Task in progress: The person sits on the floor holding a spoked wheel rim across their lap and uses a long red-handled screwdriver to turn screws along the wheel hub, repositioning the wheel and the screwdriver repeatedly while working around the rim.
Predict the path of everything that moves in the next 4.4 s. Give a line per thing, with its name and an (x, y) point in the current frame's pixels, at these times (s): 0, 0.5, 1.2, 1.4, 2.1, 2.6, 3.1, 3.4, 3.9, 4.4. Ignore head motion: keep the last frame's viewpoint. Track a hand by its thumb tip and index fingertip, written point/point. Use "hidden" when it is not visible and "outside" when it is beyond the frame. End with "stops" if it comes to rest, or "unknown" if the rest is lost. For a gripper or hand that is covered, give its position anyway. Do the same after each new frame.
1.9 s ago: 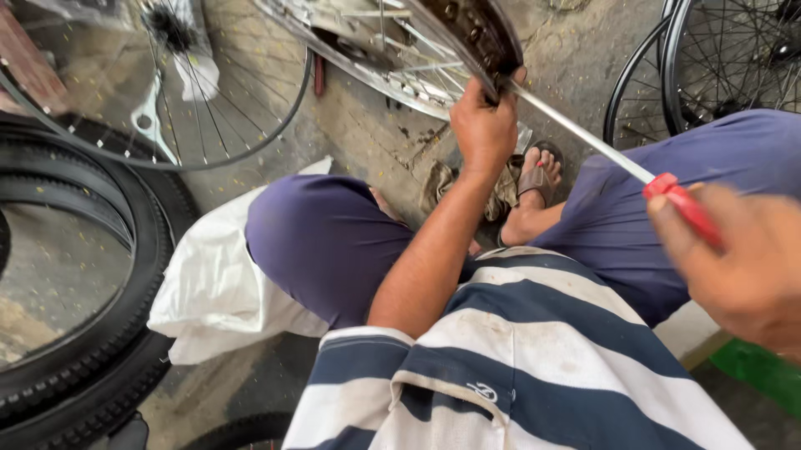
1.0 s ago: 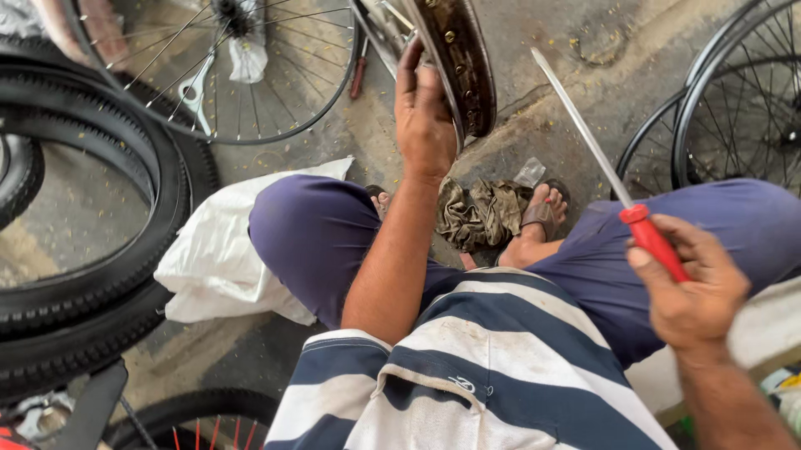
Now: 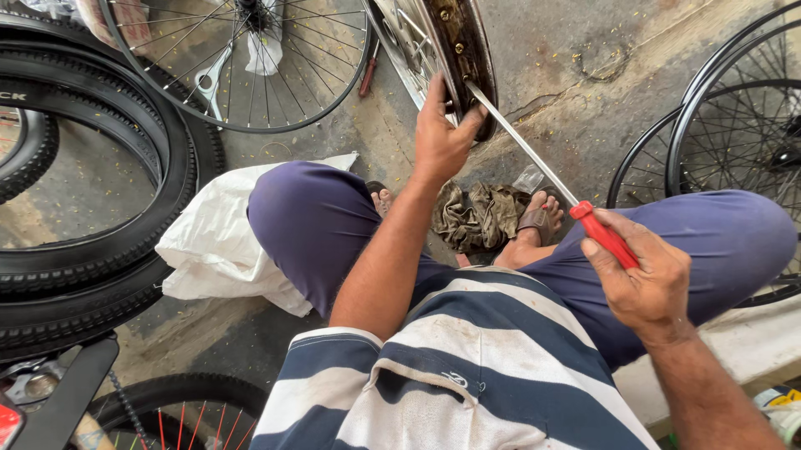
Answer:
long red-handled screwdriver: (552, 177) (559, 173) (565, 161) (560, 160) (573, 160) (582, 165) (585, 172) (584, 179) stops
chrome spoked wheel with rusty rim channel: (441, 50) (433, 60) (427, 58) (430, 57) (432, 61) stops
left hand: (479, 108)/(458, 71) (485, 97)/(466, 82) (502, 83)/(475, 74) (500, 87)/(480, 81) (505, 85)/(489, 79) (507, 90)/(487, 85) (510, 94)/(491, 92) stops
right hand: (584, 240)/(601, 210) (613, 240)/(619, 204) (614, 218)/(623, 182) (617, 221)/(616, 183) (622, 219)/(611, 192) (627, 226)/(642, 185) (639, 221)/(645, 220) (634, 231)/(624, 206) (640, 223)/(629, 200) (627, 234)/(632, 201)

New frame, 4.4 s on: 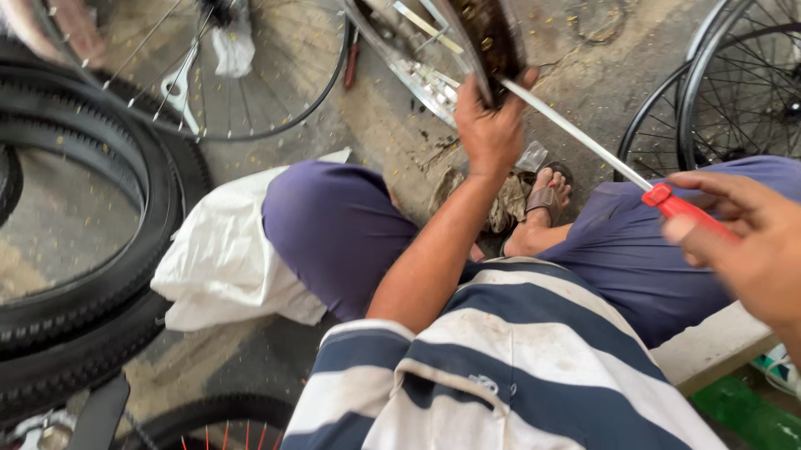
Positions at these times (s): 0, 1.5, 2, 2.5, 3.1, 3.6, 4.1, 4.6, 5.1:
long red-handled screwdriver: (618, 165) (593, 192) (576, 198) (574, 202) (573, 193) (567, 195) (563, 201) (571, 189) (570, 196)
chrome spoked wheel with rusty rim channel: (444, 45) (444, 50) (446, 53) (446, 60) (450, 65) (446, 56) (448, 64) (444, 64) (453, 66)
left hand: (530, 75)/(509, 72) (451, 94)/(435, 71) (513, 107)/(500, 100) (514, 110)/(499, 108) (514, 109)/(491, 99) (514, 111)/(491, 98) (515, 111)/(491, 98) (511, 111)/(489, 100) (518, 114)/(500, 101)
right hand: (677, 221)/(678, 184) (625, 248)/(631, 226) (609, 257)/(621, 230) (606, 258)/(614, 233) (611, 257)/(629, 223) (615, 258)/(608, 232) (609, 250)/(607, 232) (614, 253)/(626, 224) (613, 251)/(615, 224)

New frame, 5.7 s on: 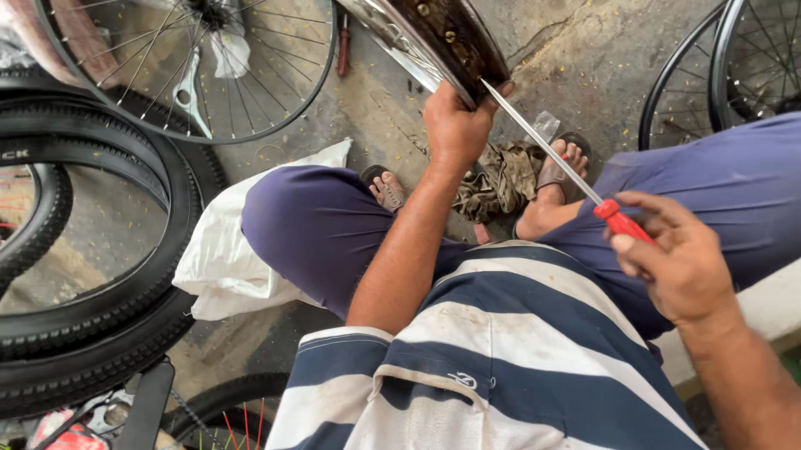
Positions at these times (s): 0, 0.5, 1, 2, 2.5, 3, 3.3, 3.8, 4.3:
long red-handled screwdriver: (569, 171) (563, 167) (562, 171) (570, 164) (567, 174) (586, 172) (647, 109) (591, 135) (572, 154)
chrome spoked wheel with rusty rim channel: (432, 40) (425, 37) (427, 36) (422, 30) (423, 40) (415, 23) outside (395, 12) (423, 26)
left hand: (508, 84)/(486, 82) (509, 82)/(491, 72) (508, 81)/(491, 71) (504, 83)/(486, 72) (504, 88)/(487, 78) (491, 74)/(471, 65) (446, 51)/(398, 12) (442, 47)/(408, 26) (501, 54)/(470, 34)
right hand: (611, 238)/(616, 203) (617, 228)/(626, 194) (603, 242)/(617, 206) (612, 230)/(617, 200) (613, 236)/(616, 206) (634, 237)/(631, 201) (659, 202)/(681, 164) (619, 208)/(639, 176) (629, 213)/(629, 190)

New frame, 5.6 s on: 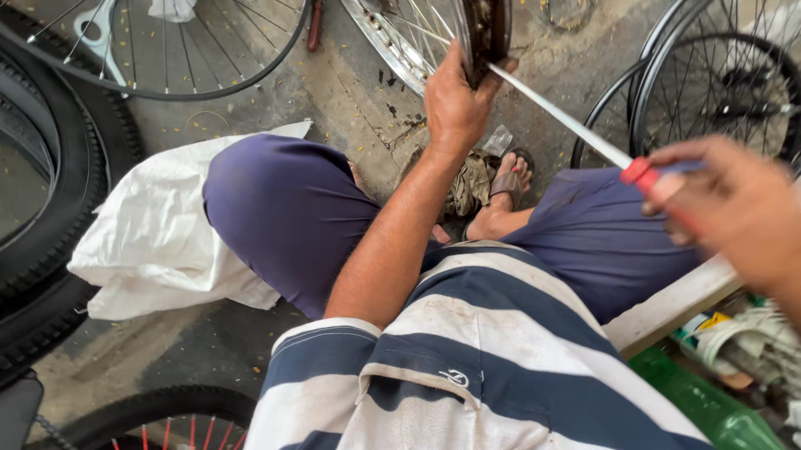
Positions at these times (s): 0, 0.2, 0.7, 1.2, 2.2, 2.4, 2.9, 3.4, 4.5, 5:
long red-handled screwdriver: (595, 140) (597, 134) (602, 137) (606, 128) (608, 136) (608, 138) (612, 134) (598, 130) (550, 168) (560, 169)
chrome spoked wheel with rusty rim channel: (436, 35) (434, 35) (436, 38) (433, 37) (440, 38) (439, 27) (442, 42) (427, 25) (422, 25) (431, 32)
left hand: (513, 64)/(483, 54) (508, 63)/(476, 54) (512, 60)/(484, 51) (513, 66)/(483, 52) (518, 71)/(491, 62) (519, 67)/(492, 57) (517, 74)/(492, 57) (505, 70)/(478, 46) (479, 74)/(468, 75) (499, 79)/(481, 68)
right hand: (659, 187)/(659, 156) (656, 197)/(657, 164) (663, 187)/(666, 155) (663, 189)/(666, 143) (687, 170)/(664, 158) (669, 201)/(671, 161) (676, 191)/(664, 152) (661, 165)/(647, 138) (573, 228)/(580, 202) (581, 223)/(585, 197)

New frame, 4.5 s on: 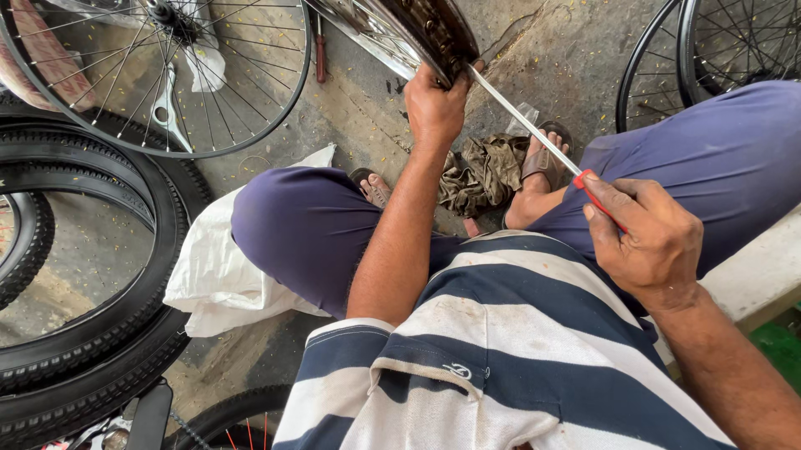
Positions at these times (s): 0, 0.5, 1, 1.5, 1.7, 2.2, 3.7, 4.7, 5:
long red-handled screwdriver: (551, 146) (561, 146) (552, 144) (570, 140) (564, 141) (553, 140) (556, 137) (589, 124) (557, 150)
chrome spoked wheel with rusty rim channel: (403, 31) (413, 35) (417, 36) (418, 34) (415, 29) (419, 34) (432, 37) (390, 16) (370, 11)
left hand: (471, 62)/(462, 65) (492, 62)/(473, 54) (497, 62)/(475, 53) (502, 62)/(475, 46) (504, 61)/(478, 47) (498, 59)/(480, 49) (485, 66)/(473, 51) (401, 21)/(399, 0) (351, 15)/outside
right hand: (591, 206)/(590, 177) (596, 200)/(593, 172) (597, 202)/(595, 171) (610, 201)/(609, 165) (620, 196)/(609, 167) (594, 203)/(594, 170) (594, 195)/(600, 157) (627, 207)/(634, 164) (588, 219)/(599, 176)

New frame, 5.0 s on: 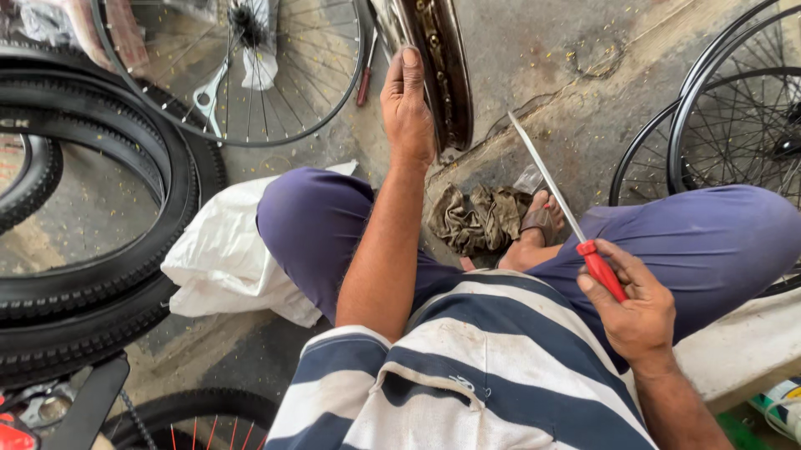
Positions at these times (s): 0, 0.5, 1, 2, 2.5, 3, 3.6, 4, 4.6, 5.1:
long red-handled screwdriver: (566, 210) (544, 188) (554, 192) (571, 212) (581, 214) (578, 218) (580, 218) (575, 222) (581, 222) (570, 215)
chrome spoked wheel with rusty rim channel: (428, 60) (426, 46) (435, 75) (445, 95) (447, 95) (446, 92) (449, 97) (451, 98) (453, 96) (456, 102)
left hand: (415, 58)/(412, 39) (483, 92)/(452, 71) (507, 109)/(477, 89) (523, 121)/(491, 114) (522, 123)/(489, 115) (522, 122)/(487, 117) (525, 126)/(495, 120) stops
right hand: (584, 276)/(599, 240) (578, 257)/(589, 230) (597, 258)/(599, 232) (630, 270)/(627, 247) (635, 277)/(646, 244) (623, 269)/(623, 255) (629, 285)/(635, 252) (610, 291)/(619, 252) (615, 289)/(632, 247) (626, 268)/(625, 245)

